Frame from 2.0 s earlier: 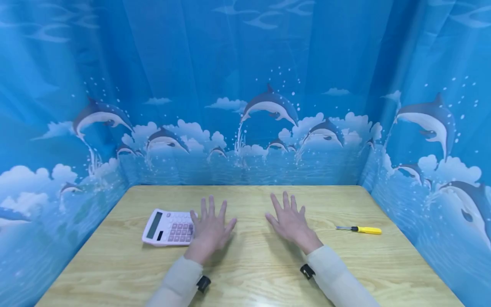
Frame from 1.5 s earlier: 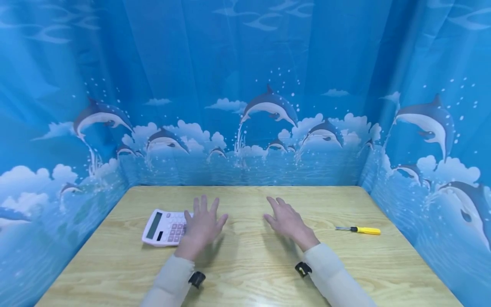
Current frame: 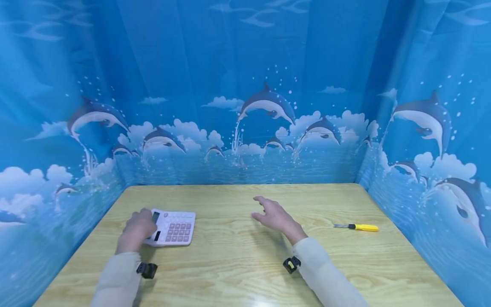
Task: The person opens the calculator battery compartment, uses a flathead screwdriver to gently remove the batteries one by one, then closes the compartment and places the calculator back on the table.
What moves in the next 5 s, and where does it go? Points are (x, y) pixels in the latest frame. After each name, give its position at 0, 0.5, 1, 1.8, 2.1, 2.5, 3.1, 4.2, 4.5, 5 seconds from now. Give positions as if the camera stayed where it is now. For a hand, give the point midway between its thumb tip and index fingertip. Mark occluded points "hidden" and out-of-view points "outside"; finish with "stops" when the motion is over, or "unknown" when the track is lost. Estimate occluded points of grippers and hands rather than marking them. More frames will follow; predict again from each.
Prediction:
pink calculator: (170, 228) (177, 228) (192, 229) (216, 231) (224, 231) (229, 230) (233, 230) (236, 228) stops
left hand: (147, 221) (154, 220) (172, 219) (196, 219) (202, 219) (208, 219) (210, 219) (216, 217) stops
right hand: (251, 206) (250, 208) (244, 215) (241, 220) (241, 221) (243, 222) (247, 225) (249, 223) unknown

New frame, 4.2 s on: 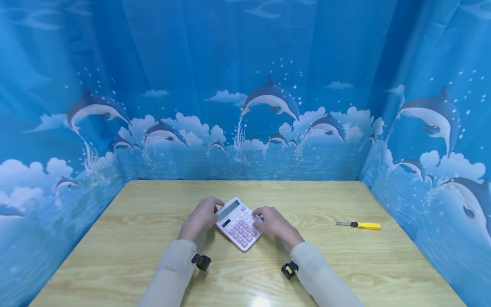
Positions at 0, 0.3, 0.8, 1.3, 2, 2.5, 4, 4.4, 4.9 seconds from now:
pink calculator: (239, 224) (238, 224) (240, 224) (244, 224) (247, 225) stops
left hand: (218, 213) (218, 214) (221, 216) (225, 216) (230, 217) (229, 218) (231, 218) stops

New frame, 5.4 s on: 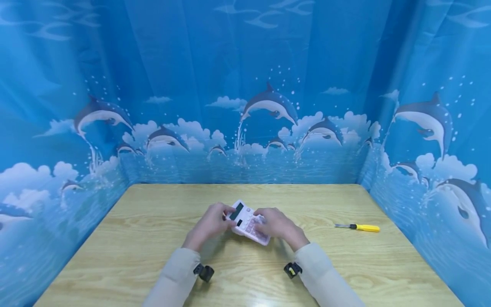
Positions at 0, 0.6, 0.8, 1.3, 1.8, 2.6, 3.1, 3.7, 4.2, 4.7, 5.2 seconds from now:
pink calculator: (248, 223) (244, 218) (243, 217) (242, 216) (242, 216) (242, 214) (242, 212) (244, 210) (245, 207) (246, 202) (245, 198)
left hand: (235, 218) (235, 215) (235, 214) (233, 212) (233, 209) (235, 206) (235, 204) (235, 202) (230, 201) stops
right hand: (253, 222) (247, 226) (248, 225) (248, 221) (249, 219) (249, 216) (247, 214) (253, 209) (256, 204) (258, 200) (258, 198)

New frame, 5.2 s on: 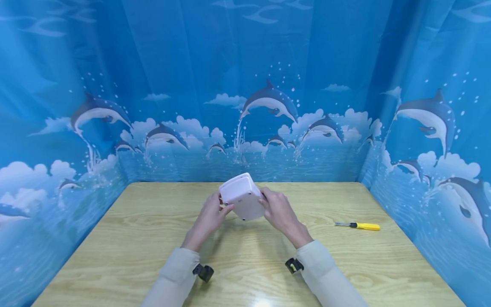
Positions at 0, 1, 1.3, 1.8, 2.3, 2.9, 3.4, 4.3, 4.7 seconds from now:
pink calculator: (244, 197) (244, 200) (245, 202) (246, 207) (246, 211) (247, 215) (248, 217) (249, 227) (250, 232)
left hand: (229, 201) (228, 197) (229, 197) (231, 201) (231, 203) (231, 206) (232, 209) (236, 215) (237, 222)
right hand: (257, 197) (258, 199) (258, 201) (259, 199) (259, 201) (259, 202) (259, 206) (259, 217) (260, 223)

